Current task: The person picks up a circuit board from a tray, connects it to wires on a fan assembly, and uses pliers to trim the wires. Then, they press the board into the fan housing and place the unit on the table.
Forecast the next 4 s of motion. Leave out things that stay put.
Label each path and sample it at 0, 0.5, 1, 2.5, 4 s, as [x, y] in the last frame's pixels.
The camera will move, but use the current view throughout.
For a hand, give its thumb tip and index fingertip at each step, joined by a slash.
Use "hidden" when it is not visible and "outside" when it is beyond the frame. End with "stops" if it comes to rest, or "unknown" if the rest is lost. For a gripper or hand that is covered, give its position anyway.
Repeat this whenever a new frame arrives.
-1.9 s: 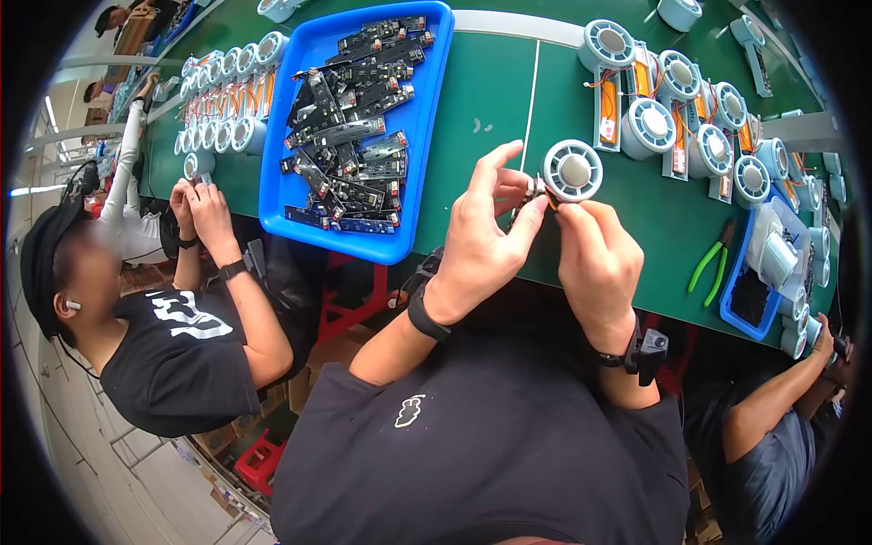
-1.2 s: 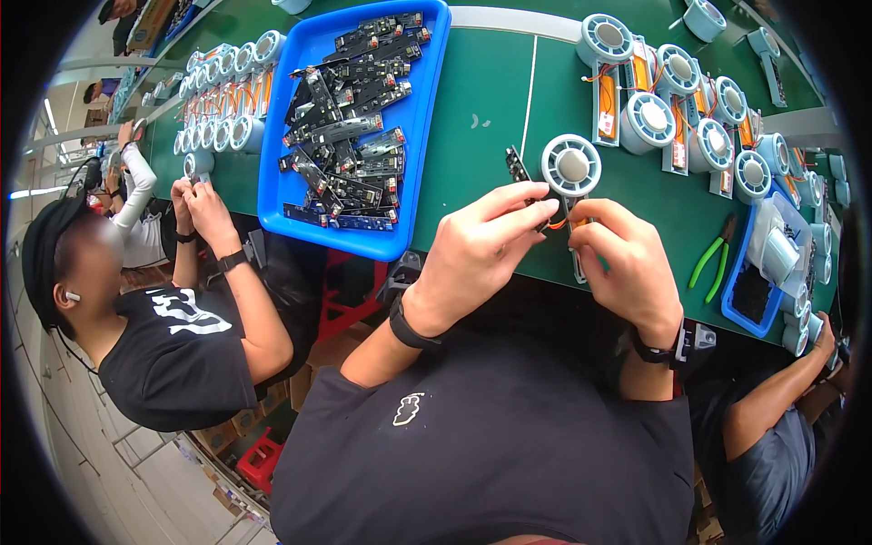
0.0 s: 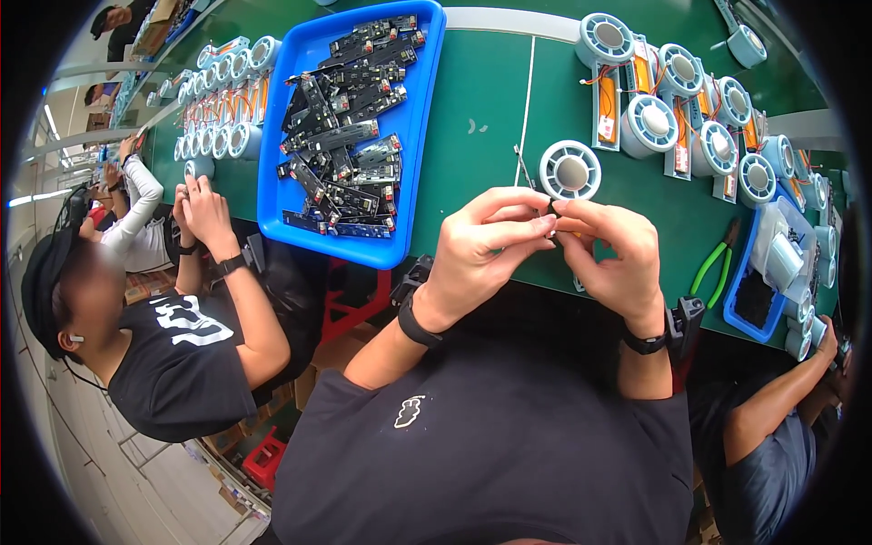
light blue fan assembly: [570, 177] [569, 180] [561, 192] [580, 192] outside
black circuit board: [526, 174] [517, 172] [550, 296] [623, 251] hidden
left hand: [543, 244]/[558, 221] [541, 236]/[553, 217] [568, 281]/[568, 246] [570, 234]/[571, 216] outside
right hand: [568, 234]/[557, 202] [562, 245]/[552, 199] [567, 291]/[565, 279] [612, 259]/[625, 231] [602, 305]/[589, 293]

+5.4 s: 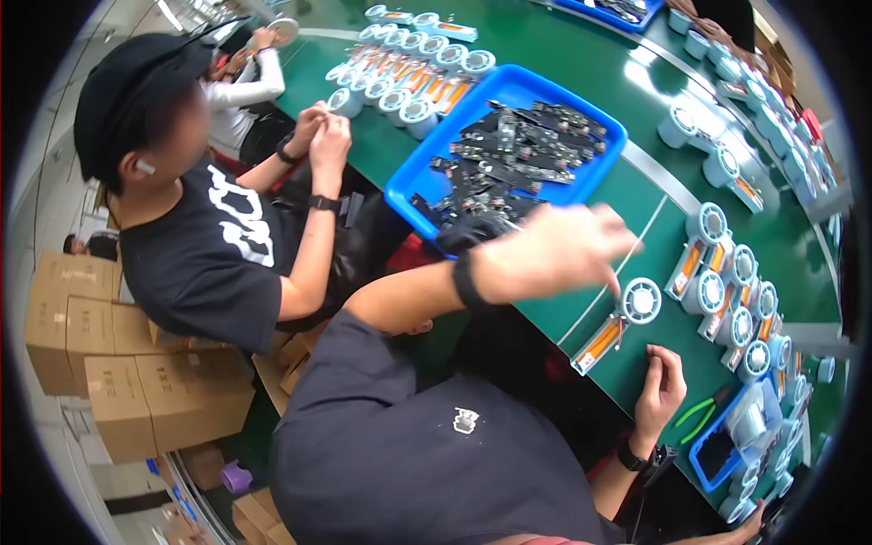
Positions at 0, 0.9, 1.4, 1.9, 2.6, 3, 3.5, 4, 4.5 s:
light blue fan assembly: [635, 305] [641, 283] [640, 290] stops
black circuit board: hidden [597, 248] [620, 280] [625, 294] [619, 296] [617, 305] [622, 297] [638, 286] [645, 295]
left hand: [608, 280]/[625, 249] [591, 257]/[600, 244] [611, 281]/[626, 271] [620, 303]/[633, 286] [615, 304]/[631, 291] [615, 312]/[630, 305] [613, 303]/[626, 292] [629, 293]/[651, 274] [634, 301]/[658, 288]
right hand: [656, 359]/[654, 352] [618, 322]/[630, 296] [624, 293]/[628, 283] [633, 301]/[635, 294] [627, 299]/[633, 297] [624, 307]/[641, 298] [661, 312]/[657, 305] [647, 323]/[648, 326] [657, 297]/[664, 295]

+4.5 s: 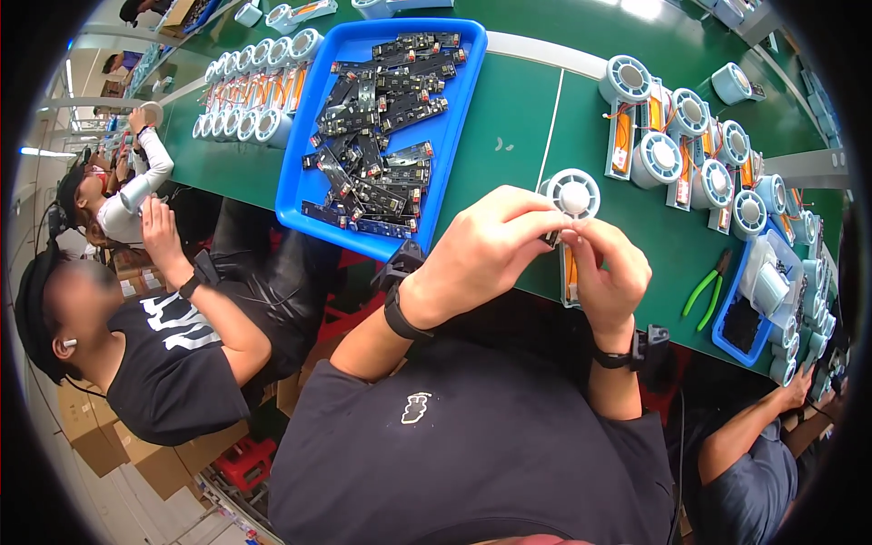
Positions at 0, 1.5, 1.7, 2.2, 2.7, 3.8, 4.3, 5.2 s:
black circuit board: [552, 234] [567, 247] [567, 247] [560, 238] [553, 229] [555, 234] [560, 226] [554, 188]
left hand: [542, 246]/[565, 220] [561, 253]/[583, 231] [563, 256]/[583, 232] [575, 246]/[591, 230] [566, 247]/[583, 230] [560, 239]/[569, 207] [571, 262]/[582, 228] [567, 254]/[581, 236]
right hand: [574, 227]/[582, 222] [588, 240]/[580, 227] [587, 241]/[581, 227] [585, 242]/[582, 230] [575, 242]/[573, 231] [589, 244]/[592, 232] [583, 240]/[581, 230] [580, 248]/[585, 239]

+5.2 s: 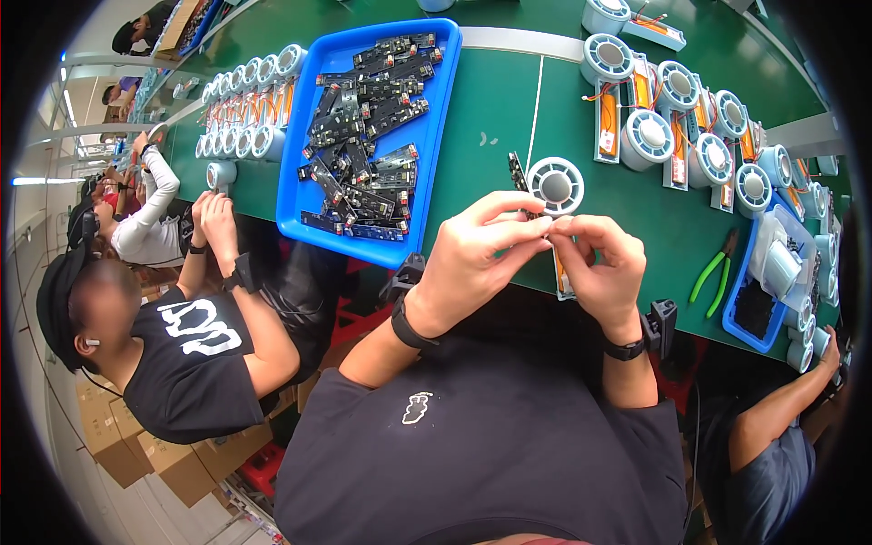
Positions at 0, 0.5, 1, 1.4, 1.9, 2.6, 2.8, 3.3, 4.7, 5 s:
light blue fan assembly: [556, 191] [556, 191] [556, 191] [556, 191] [540, 245] [551, 242] [554, 228] [549, 200] outside [621, 14]
black circuit board: [519, 177] [525, 179] [525, 179] [498, 213] [560, 263] [578, 235] [590, 250] [587, 249] hidden hidden
light blue fan assembly: hidden hidden hidden hidden [529, 8] [529, 8] [529, 8] [529, 8] [529, 8] [757, 43]
light blue fan assembly: [609, 15] [609, 15] [609, 15] [609, 15] [609, 15] [609, 15] [609, 15] [609, 15] [609, 15] [812, 126]
left hand: [539, 245]/[551, 225] [551, 246]/[560, 227] [549, 242]/[560, 224] [538, 255]/[551, 225] [539, 223]/[561, 212] [556, 241]/[555, 233] [545, 238]/[548, 231] [539, 235]/[541, 227] outside [738, 37]/[737, 16]
right hand: [556, 238]/[558, 228] [569, 252]/[559, 236] [574, 259]/[564, 228] [588, 256]/[583, 234] [556, 287]/[557, 266] [574, 242]/[577, 226] [576, 252]/[576, 225] [577, 253]/[588, 226] unknown

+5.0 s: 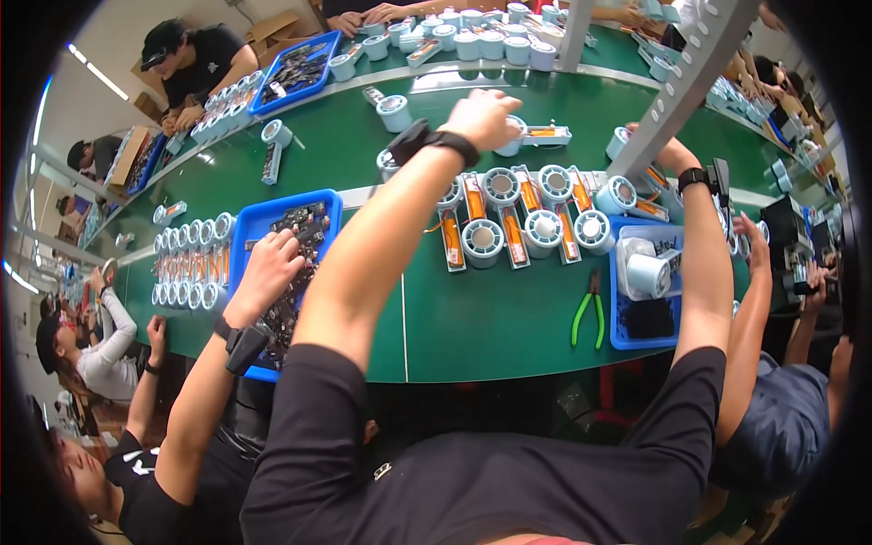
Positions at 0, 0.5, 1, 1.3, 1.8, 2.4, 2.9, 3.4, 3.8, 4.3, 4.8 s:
light blue fan assembly: [390, 162] [390, 162] [390, 162] [390, 162] [390, 162] [455, 175] [460, 152] [412, 204] stops
light blue fan assembly: [512, 134] [474, 107] [395, 248] [413, 264] [423, 254] stops
light blue fan assembly: [623, 144] [671, 125] [751, 96] [511, 275] [468, 311] [479, 307] stops
black circuit board: hidden hidden hidden hidden hidden [295, 314] [315, 337] [397, 365] [428, 349] [426, 338] [427, 339]
left hand: [516, 130]/[517, 108] [486, 133]/[466, 108] [407, 292]/[375, 266] [394, 311]/[364, 278] [263, 281]/[253, 272] [306, 318]/[297, 309] [322, 348]/[322, 329] [388, 370]/[398, 351] [418, 353]/[431, 338] [419, 342]/[433, 328] [434, 341]/[437, 327]
right hand: [635, 139]/[628, 130] [683, 139]/[692, 135] [755, 97]/[763, 95] [451, 333]/[420, 288] [398, 366]/[419, 330] [448, 190]/[457, 157] [449, 147]/[475, 121] [453, 353]/[430, 345] [465, 340]/[454, 332] [480, 318]/[472, 310] [443, 342]/[436, 341]

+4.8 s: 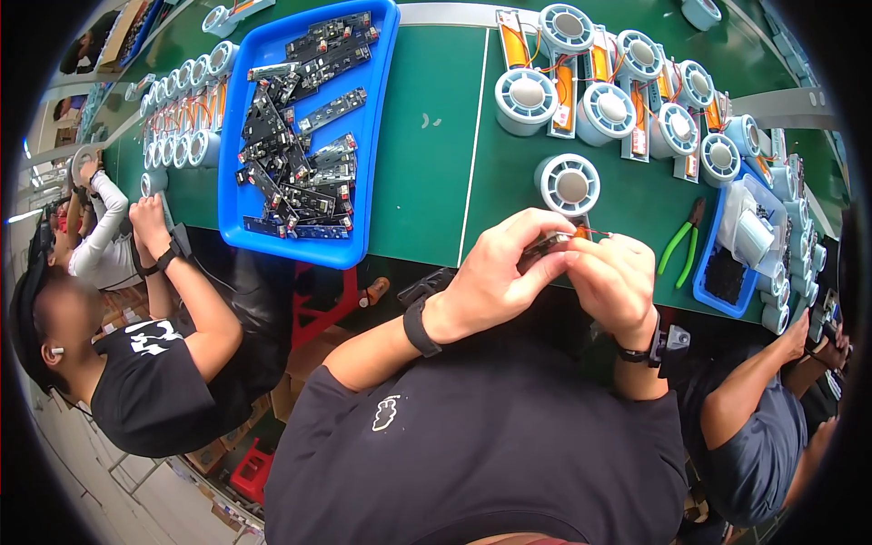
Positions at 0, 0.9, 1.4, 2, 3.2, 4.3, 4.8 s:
black circuit board: [548, 244] [543, 218] [552, 224] [551, 240] [552, 230] [563, 244] [571, 237]
left hand: [559, 251]/[570, 229] [533, 225]/[552, 205] [551, 243]/[566, 204] [549, 245]/[560, 218] [558, 249]/[569, 213] [557, 258]/[574, 231] [568, 251]/[581, 220]
right hand: [570, 255]/[568, 255] [595, 252]/[600, 231] [585, 231]/[587, 221] [572, 228]/[575, 223] [561, 246]/[570, 231] [590, 240]/[590, 230] [586, 238]/[588, 230]

